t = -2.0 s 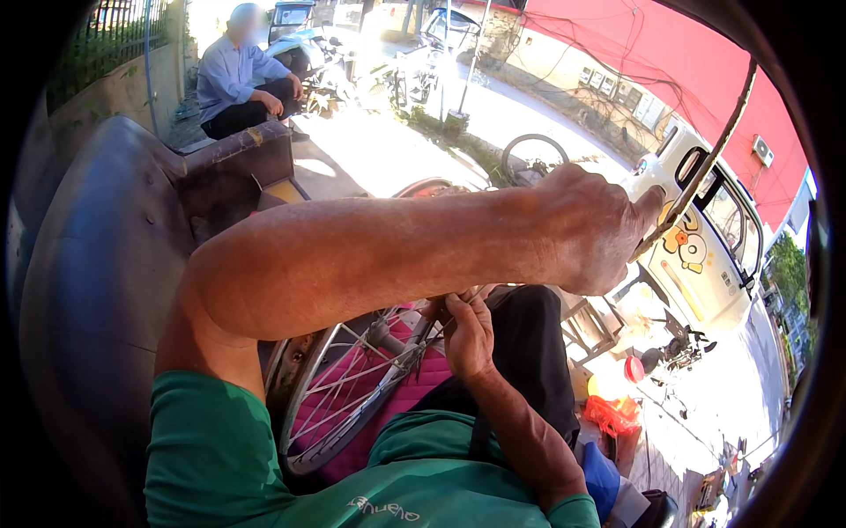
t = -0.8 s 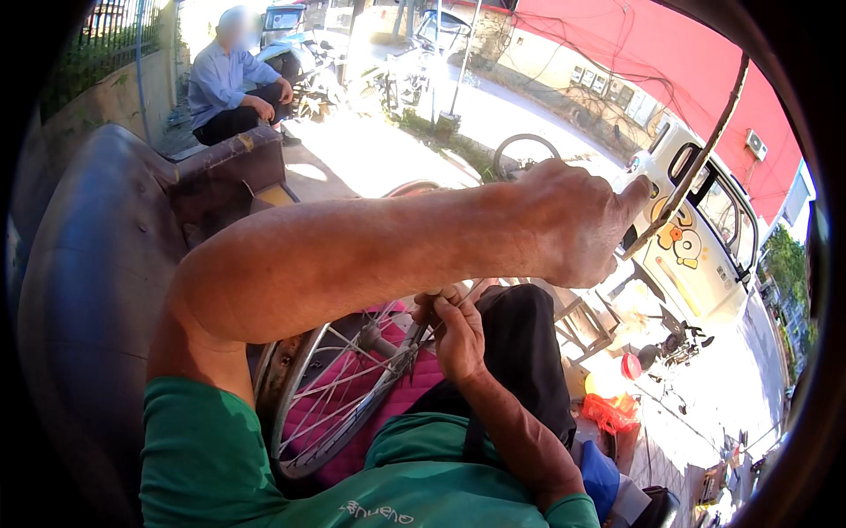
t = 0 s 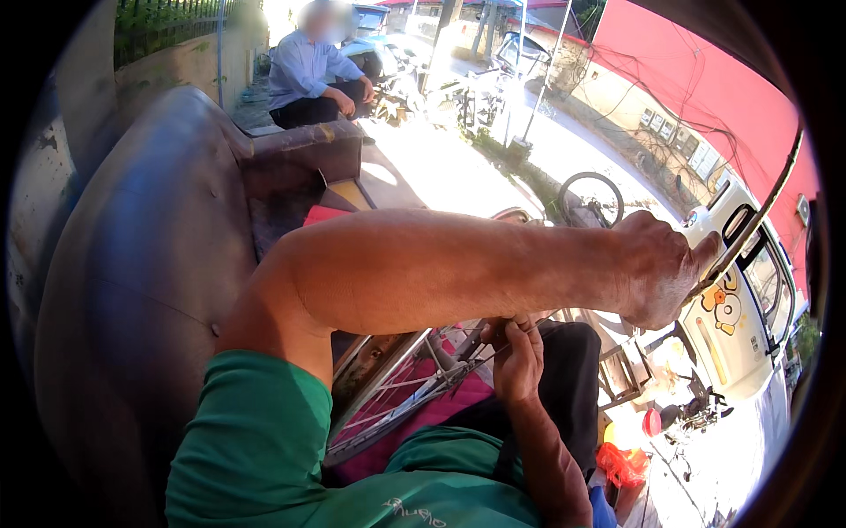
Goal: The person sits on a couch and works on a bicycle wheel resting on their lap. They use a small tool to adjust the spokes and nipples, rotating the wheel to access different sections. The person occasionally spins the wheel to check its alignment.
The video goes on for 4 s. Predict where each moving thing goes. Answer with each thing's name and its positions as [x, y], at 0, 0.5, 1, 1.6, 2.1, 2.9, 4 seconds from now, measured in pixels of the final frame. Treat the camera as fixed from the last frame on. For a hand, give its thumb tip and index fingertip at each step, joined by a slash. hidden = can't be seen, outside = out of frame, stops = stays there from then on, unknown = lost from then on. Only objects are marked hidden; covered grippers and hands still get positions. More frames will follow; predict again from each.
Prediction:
left hand: [671, 307]/[702, 231] [657, 308]/[674, 262] [640, 328]/[647, 301] [577, 289]/[579, 286] [567, 281]/[565, 276] [527, 251]/[526, 246] [569, 255]/[568, 246]
right hand: [512, 324]/[501, 311] [513, 323]/[503, 311] [511, 322]/[500, 309] [548, 298]/[534, 279] [567, 295]/[547, 271] [551, 281]/[536, 279] [508, 325]/[484, 330]

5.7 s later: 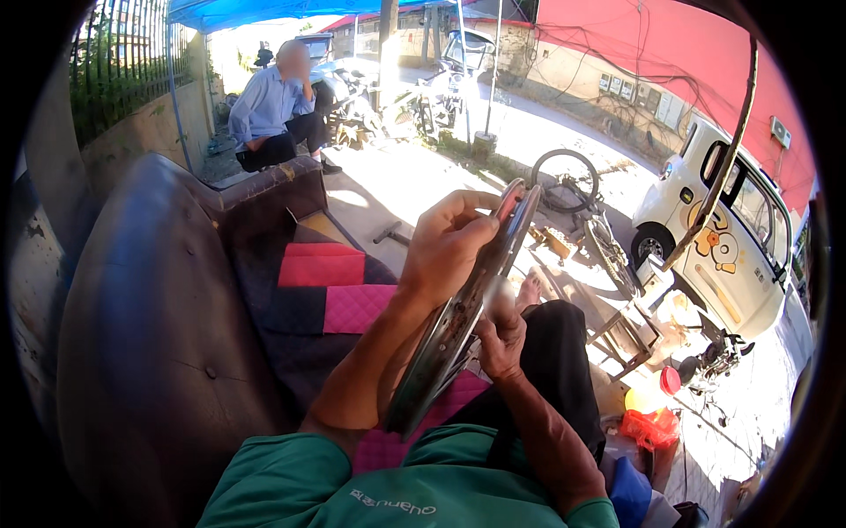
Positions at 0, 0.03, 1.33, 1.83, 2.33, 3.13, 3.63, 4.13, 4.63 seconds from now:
left hand: [492, 223]/[500, 210] [493, 222]/[501, 209] [472, 223]/[478, 213] [434, 224]/[448, 209] [361, 364]/[351, 363] [364, 384]/[359, 382] [367, 358]/[365, 351] [354, 397]/[348, 392] [348, 393]/[349, 388]
right hand: [474, 316]/[479, 320] [474, 316]/[479, 320] [459, 324]/[453, 316] [457, 351]/[452, 328] [450, 343]/[449, 311] [451, 356]/[451, 320] [448, 368]/[452, 320] [448, 356]/[449, 323] [446, 342]/[444, 333]

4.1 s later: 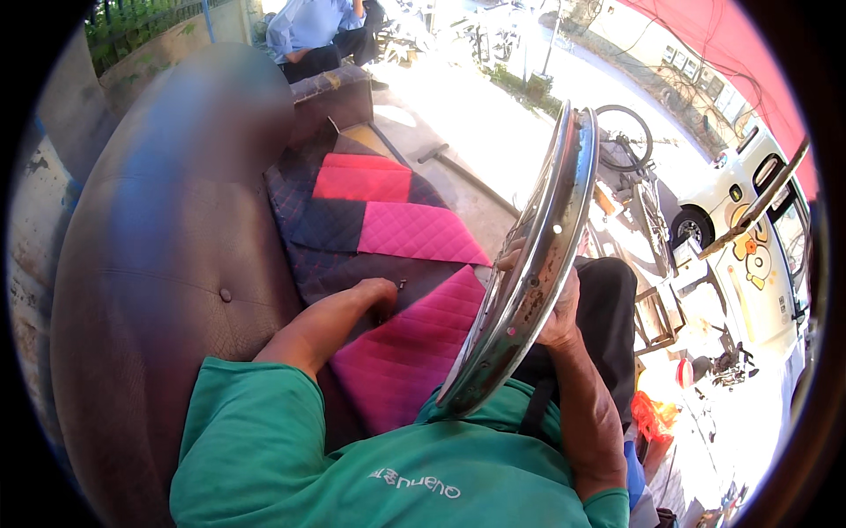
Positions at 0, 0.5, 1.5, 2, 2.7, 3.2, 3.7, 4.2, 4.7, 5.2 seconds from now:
metal spoked bicycle wheel: [526, 264] [525, 260] [529, 258] [520, 260] [517, 254] [518, 254] [507, 248] [508, 251] [516, 250] [511, 244]
left hand: [380, 325]/[374, 319] [374, 321]/[375, 315] [413, 244]/[413, 244] [497, 147]/[503, 136] [556, 143]/[555, 133] [539, 143]/[544, 134] [503, 126]/[511, 118] [512, 133]/[521, 128] [533, 127]/[527, 123] [527, 118]/[522, 118]
right hand: [505, 299]/[510, 261] [509, 283]/[506, 272] [515, 286]/[509, 271] [511, 288]/[502, 270] [505, 284]/[497, 263] [557, 210]/[543, 219] [522, 157]/[516, 152] [515, 174]/[503, 156] [518, 164]/[504, 155] [533, 152]/[518, 150]

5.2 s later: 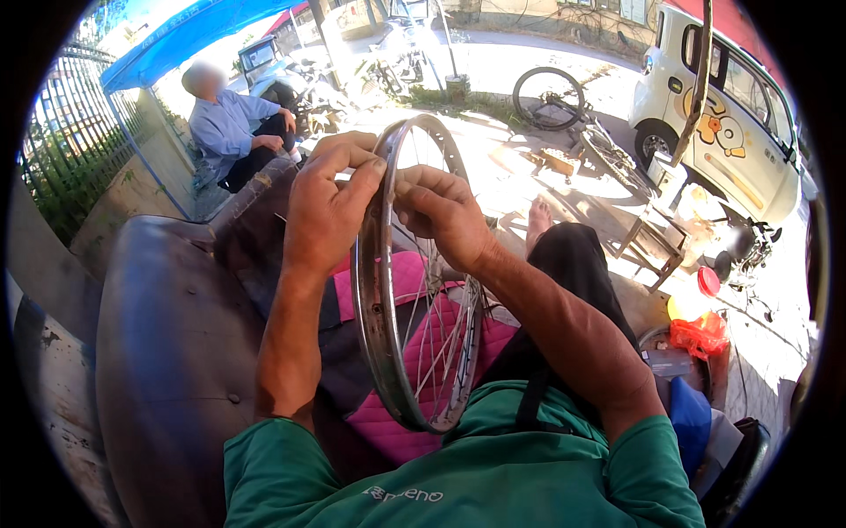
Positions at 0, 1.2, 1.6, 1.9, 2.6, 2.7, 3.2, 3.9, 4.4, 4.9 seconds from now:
metal spoked bicycle wheel: [416, 275] [407, 275] [400, 279] [395, 278] [397, 277] [400, 278] [420, 276] [432, 275] [433, 276] [427, 268]
thin metal spoke: hidden hidden [473, 298] [468, 296] [486, 356] [504, 346] [481, 352] [470, 327] [474, 310] [469, 296]
left hand: [373, 164]/[375, 164] [344, 173]/[374, 181] [326, 179]/[354, 186] [311, 184]/[338, 190] [334, 170]/[361, 179] [346, 162]/[374, 173] [403, 143]/[427, 159] [423, 148]/[443, 163] [419, 141]/[442, 158] [412, 140]/[433, 156]
right hand: [400, 187]/[388, 192] [453, 240]/[451, 243] [474, 308]/[475, 301] [467, 310]/[470, 305] [475, 332]/[472, 316] [492, 329]/[488, 308] [489, 343]/[491, 304] [464, 273]/[473, 269] [466, 250]/[469, 246] [463, 246]/[468, 238]

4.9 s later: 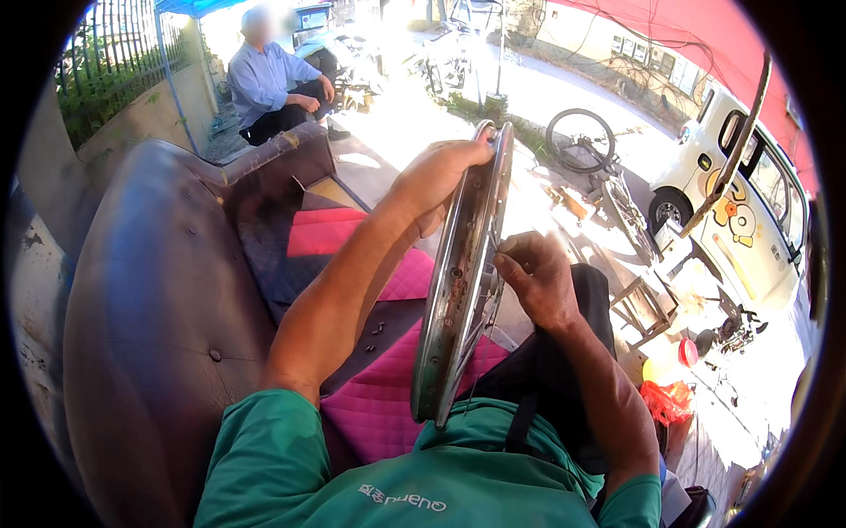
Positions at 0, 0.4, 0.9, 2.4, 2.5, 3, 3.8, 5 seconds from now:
metal spoked bicycle wheel: [463, 273] [462, 271] [468, 270] [517, 302] [518, 300] [526, 308] [530, 308] [484, 272]
thin metal spoke: [492, 310] [493, 315] [493, 336] hidden hidden hidden hidden hidden
left hand: [490, 147]/[502, 168] [486, 133]/[499, 155] [485, 132]/[498, 153] [514, 209]/[509, 206] [514, 211]/[510, 208] [526, 218]/[522, 215] [513, 215]/[510, 212] [492, 166]/[489, 168]
right hand: [500, 262]/[505, 255] [509, 264]/[508, 257] [520, 283]/[518, 277] [617, 211]/[614, 198] [617, 214]/[614, 202] [609, 236]/[605, 230] [592, 242]/[588, 240] [508, 314]/[505, 314]

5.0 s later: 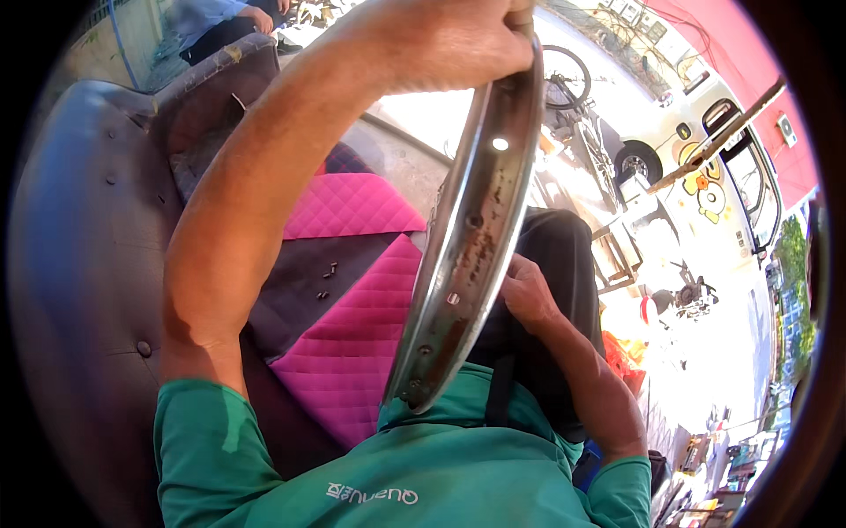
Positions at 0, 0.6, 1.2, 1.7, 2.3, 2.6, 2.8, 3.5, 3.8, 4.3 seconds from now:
metal spoked bicycle wheel: [469, 218] [444, 208] [444, 213] [424, 208] [376, 208] [377, 206] [374, 212] [409, 233] [426, 234] [440, 245]
thin metal spoke: hidden [465, 313] [518, 312] [534, 237] [462, 175] [433, 147] [445, 169] [479, 196] [480, 224] [500, 292]
left hand: [513, 84]/[503, 85] [488, 35]/[483, 37] [481, 40]/[475, 42] [427, 25]/[430, 31] [323, 37]/[332, 44] [319, 38]/[331, 44] [323, 41]/[334, 47] [426, 80]/[441, 80] [466, 84]/[478, 82] [462, 80]/[473, 78]
right hand: [487, 264]/[480, 261] [472, 283]/[465, 264] [511, 285]/[502, 270] [513, 241]/[502, 230] [460, 198]/[455, 199] [440, 174]/[433, 170] [452, 166]/[445, 162] [483, 197]/[477, 201] [489, 213]/[485, 220] [450, 290]/[443, 264]

